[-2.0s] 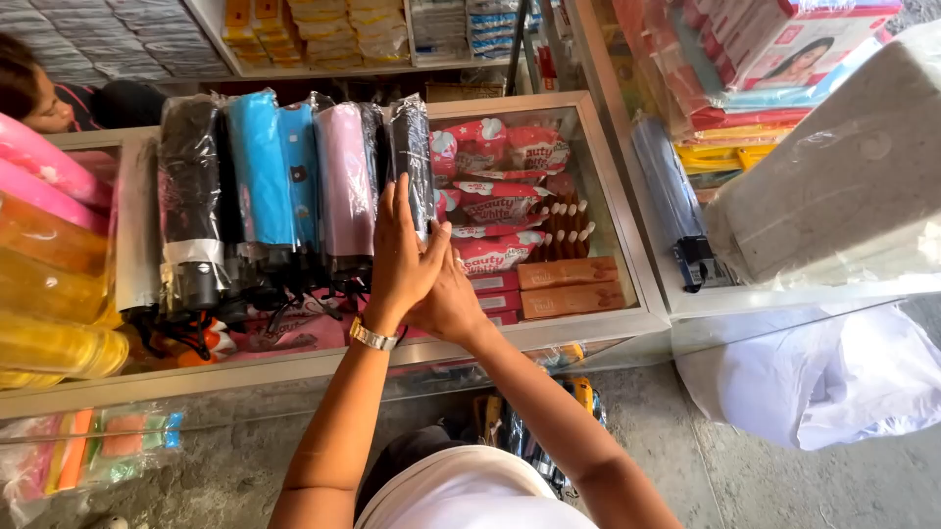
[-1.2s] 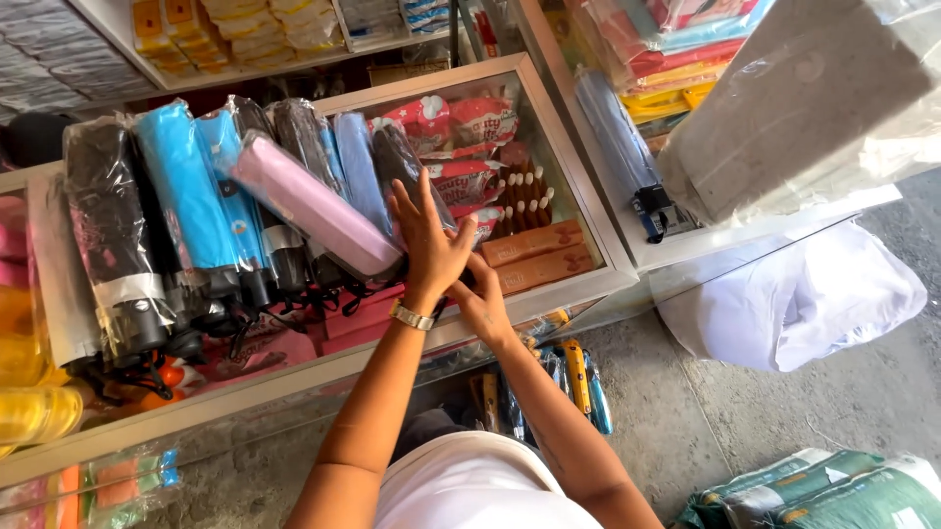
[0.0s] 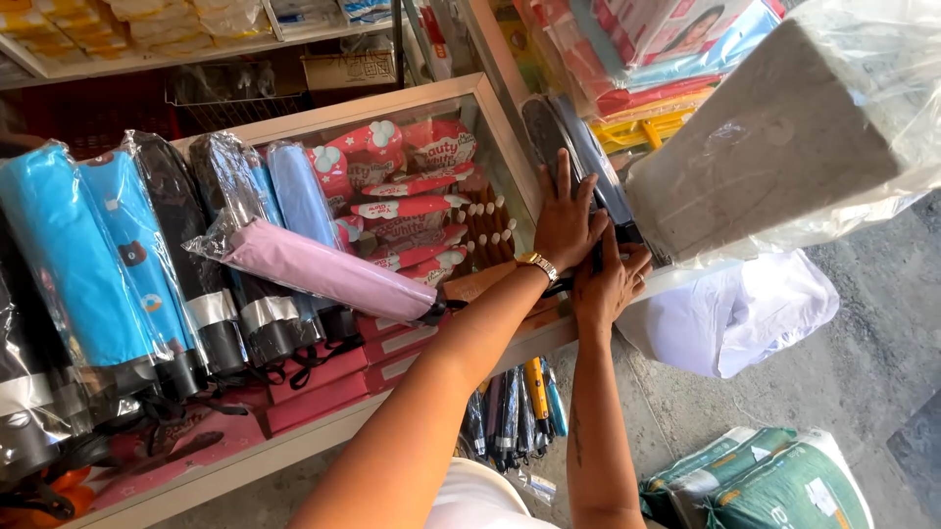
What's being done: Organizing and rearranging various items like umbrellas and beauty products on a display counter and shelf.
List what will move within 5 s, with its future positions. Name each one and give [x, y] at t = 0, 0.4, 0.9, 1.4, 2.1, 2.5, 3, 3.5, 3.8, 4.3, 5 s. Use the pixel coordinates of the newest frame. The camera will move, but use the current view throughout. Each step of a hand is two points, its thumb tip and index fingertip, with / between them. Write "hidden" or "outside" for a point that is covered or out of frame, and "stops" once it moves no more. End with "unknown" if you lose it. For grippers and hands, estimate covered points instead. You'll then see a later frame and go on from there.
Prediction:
pink folding umbrella: [331, 272] [331, 272] [335, 283] [414, 277] [526, 195] [534, 188] [536, 199] [529, 194] stops
pale blue folding umbrella: [309, 213] [309, 213] [309, 213] [309, 213] [309, 213] [309, 213] [309, 213] [336, 248] [412, 234] [491, 202] [503, 198]
left hand: [606, 212]/[591, 172] [617, 216]/[603, 163] [418, 305]/[384, 264] [431, 317]/[378, 263] [542, 229]/[518, 173] [552, 219]/[524, 164] [470, 249]/[426, 183] [376, 279]/[357, 242] [442, 280]/[430, 244] [518, 256]/[512, 210] [514, 245]/[492, 201]
right hand: [591, 251]/[609, 221] [595, 250]/[615, 223] [532, 290]/[530, 256] [436, 342]/[445, 288] [544, 266]/[552, 213] [544, 246]/[564, 205] [551, 252]/[565, 210] [371, 352]/[382, 283] [443, 321]/[451, 270] [518, 283]/[533, 239] [529, 277]/[542, 232]

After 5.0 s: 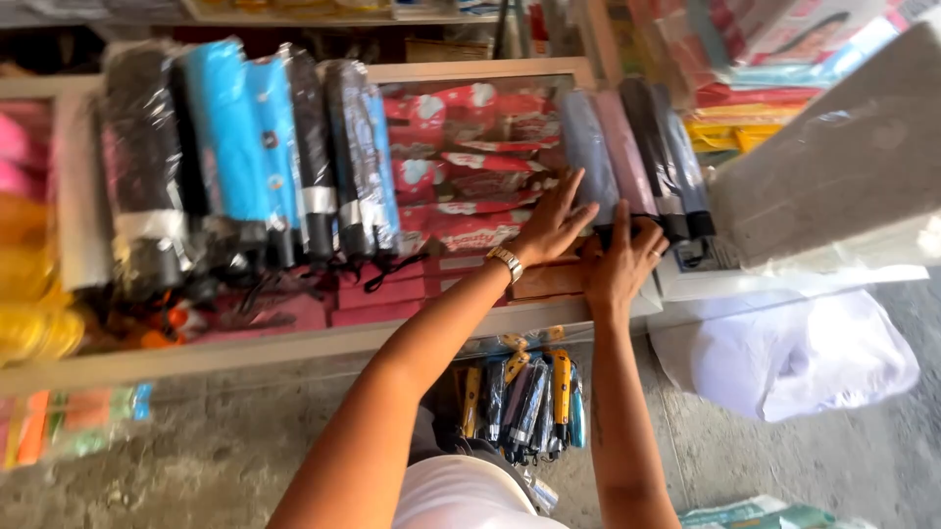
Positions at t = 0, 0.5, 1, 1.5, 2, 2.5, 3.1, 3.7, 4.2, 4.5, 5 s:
black umbrella with white band: [351, 159] [352, 165] [348, 157] [509, 209] [559, 161] [567, 171] [564, 161] stops
blue bear-print umbrella: [382, 169] [382, 169] [382, 169] [382, 169] [382, 169] [382, 169] [379, 173] [493, 190] [522, 156] stops
left hand: [592, 211]/[580, 165] [366, 251]/[361, 223] [313, 214]/[309, 191] [512, 242]/[503, 187] [568, 202]/[564, 169] [552, 247]/[560, 201] [369, 257]/[348, 215] [510, 207]/[482, 150] [554, 175]/[523, 121] [555, 172]/[530, 115] [568, 167]/[566, 115]
right hand: [600, 244]/[625, 200] [372, 285]/[367, 213] [354, 246]/[344, 183] [504, 274]/[515, 262] [565, 242]/[572, 213] [548, 238]/[561, 204] [392, 260]/[385, 194] [494, 273]/[505, 218] [530, 239]/[538, 194] [528, 231]/[547, 196] [531, 229]/[570, 197]

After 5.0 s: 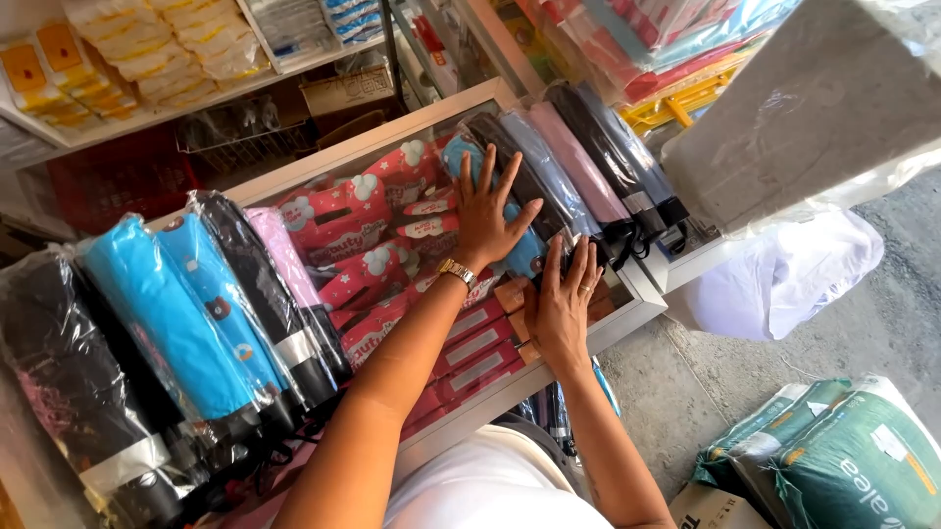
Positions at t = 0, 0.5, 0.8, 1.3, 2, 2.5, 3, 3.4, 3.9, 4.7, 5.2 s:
black umbrella with white band: [268, 298] [268, 298] [268, 298] [267, 307] [493, 192] [627, 137] [623, 127] [618, 142] stops
bright blue folding umbrella: [169, 326] [169, 326] [169, 326] [169, 326] [169, 326] [169, 326] [169, 326] [169, 326] [234, 324] [313, 221] [582, 152]
left hand: [539, 204]/[518, 153] [465, 271]/[380, 197] [224, 369]/[91, 372] [278, 398]/[209, 354] [508, 253]/[510, 187] [618, 163]/[656, 129] [622, 153]/[643, 109] [570, 212]/[560, 122] [215, 325]/[184, 304] [355, 239]/[308, 193] [607, 198]/[609, 148]
right hand: [528, 281]/[557, 238] [430, 328]/[427, 281] [290, 453]/[250, 339] [330, 389]/[284, 304] [540, 282]/[535, 205] [653, 211]/[670, 166] [652, 194]/[668, 153] [596, 176]/[612, 128] [283, 451]/[232, 345] [394, 332]/[367, 244] [624, 229]/[614, 174]

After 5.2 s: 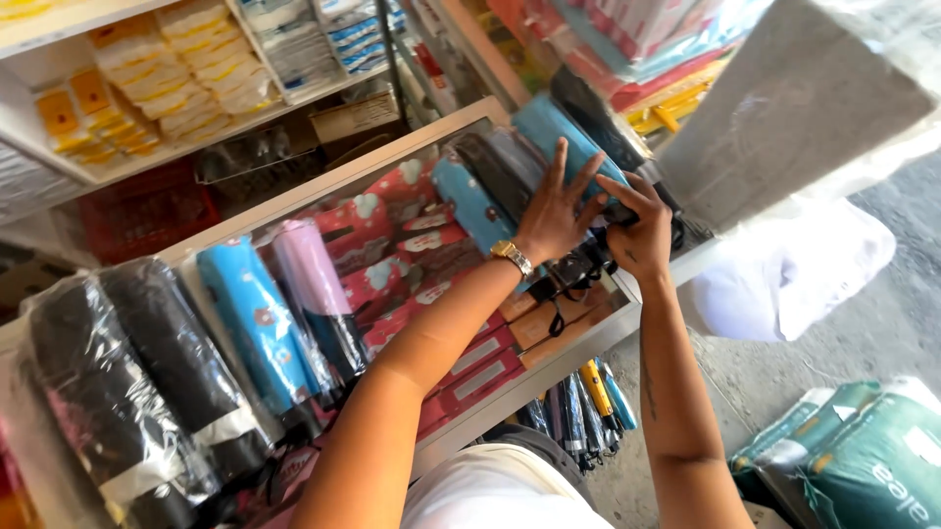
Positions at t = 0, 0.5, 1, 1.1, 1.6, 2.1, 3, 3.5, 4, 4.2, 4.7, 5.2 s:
pink and black umbrella: [324, 298] [324, 298] [324, 298] [324, 298] [321, 308] [322, 304] [547, 174] [541, 173] [547, 191] stops
blue bear-print umbrella: [257, 331] [257, 331] [257, 331] [257, 331] [257, 331] [257, 331] [257, 331] [257, 331] [257, 331] [271, 328] [273, 321] [464, 198]
left hand: [602, 199]/[600, 149] [590, 221]/[595, 167] [387, 288]/[337, 225] [324, 305]/[258, 260] [295, 357]/[229, 328] [300, 359]/[281, 323] [532, 214]/[552, 159] [549, 220]/[545, 160] [342, 309]/[269, 272] [314, 371]/[244, 344] [325, 349]/[260, 328] [502, 256]/[453, 198]
right hand: [621, 229]/[606, 174] [619, 228]/[603, 183] [397, 274]/[376, 230] [345, 330]/[317, 262] [317, 407]/[284, 329] [348, 369]/[301, 305] [562, 222]/[567, 189] [568, 223]/[569, 200] [356, 358]/[339, 276] [322, 443]/[285, 340] [323, 405]/[298, 321] [496, 286]/[502, 214]

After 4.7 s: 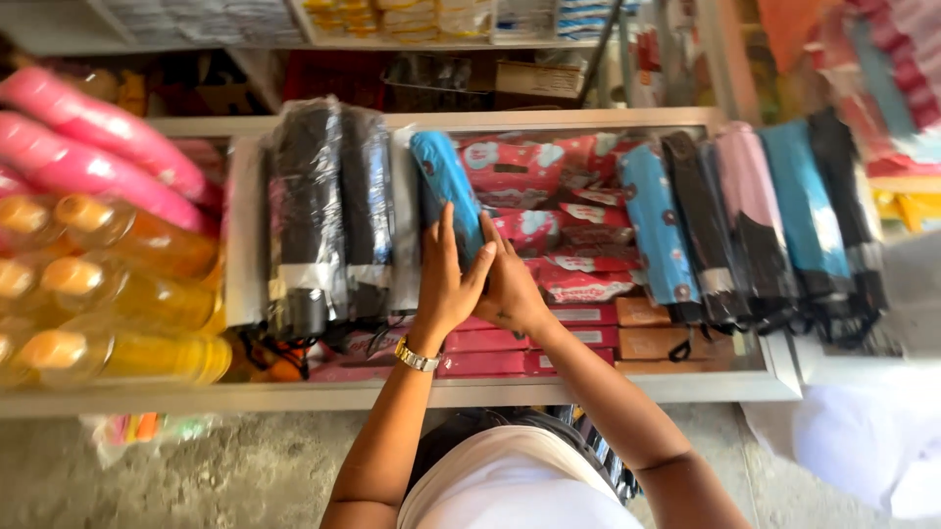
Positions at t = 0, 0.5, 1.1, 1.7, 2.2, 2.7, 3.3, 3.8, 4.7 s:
blue bear-print umbrella: [450, 206] [690, 179] [829, 203] [791, 209] stops
large black wrapped umbrella: [307, 217] [307, 217] [307, 217] [307, 217] [329, 234] [426, 198] [895, 178] [886, 199] hidden
black plastic-sleeved umbrella: [366, 213] [366, 213] [366, 213] [366, 213] [366, 213] [366, 213] [366, 213] [366, 213] [392, 210]
left hand: [491, 250]/[448, 204] [704, 251]/[700, 171] [804, 302]/[822, 216] [515, 230]/[463, 158] [364, 268]/[298, 235] [467, 248]/[437, 186] [827, 285]/[845, 208] [812, 303]/[829, 246] [402, 275]/[382, 272]
right hand: [458, 297]/[476, 216] [677, 277]/[734, 211] [815, 297]/[855, 238] [524, 262]/[528, 206] [408, 323]/[426, 238] [477, 313]/[479, 227] [848, 289]/[883, 234] [880, 300]/[912, 250] [412, 323]/[408, 243]

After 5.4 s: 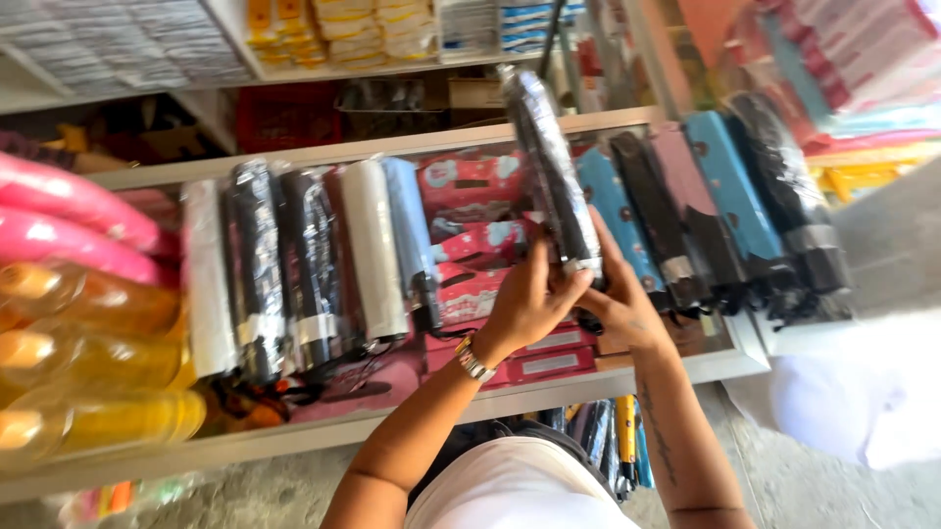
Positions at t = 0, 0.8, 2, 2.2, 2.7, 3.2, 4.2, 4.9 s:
black plastic-sleeved umbrella: [556, 184] [759, 158] [745, 175] [745, 175] [745, 175] [745, 175] hidden hidden
bunch of black, white and blue umbrellas: [312, 267] [312, 267] [315, 266] [322, 258] [440, 240] [516, 235] [544, 307] [748, 526]
left hand: [583, 277]/[545, 220] [692, 296]/[682, 220] [280, 265]/[195, 277] [294, 259]/[220, 269] [425, 261]/[347, 240] [516, 260]/[436, 227] [550, 370]/[521, 320] outside
right hand: [562, 293]/[581, 212] [738, 248]/[786, 184] [405, 284]/[423, 228] [410, 281]/[422, 229] [501, 250]/[527, 216] [563, 231]/[600, 211] [599, 362]/[602, 295] outside

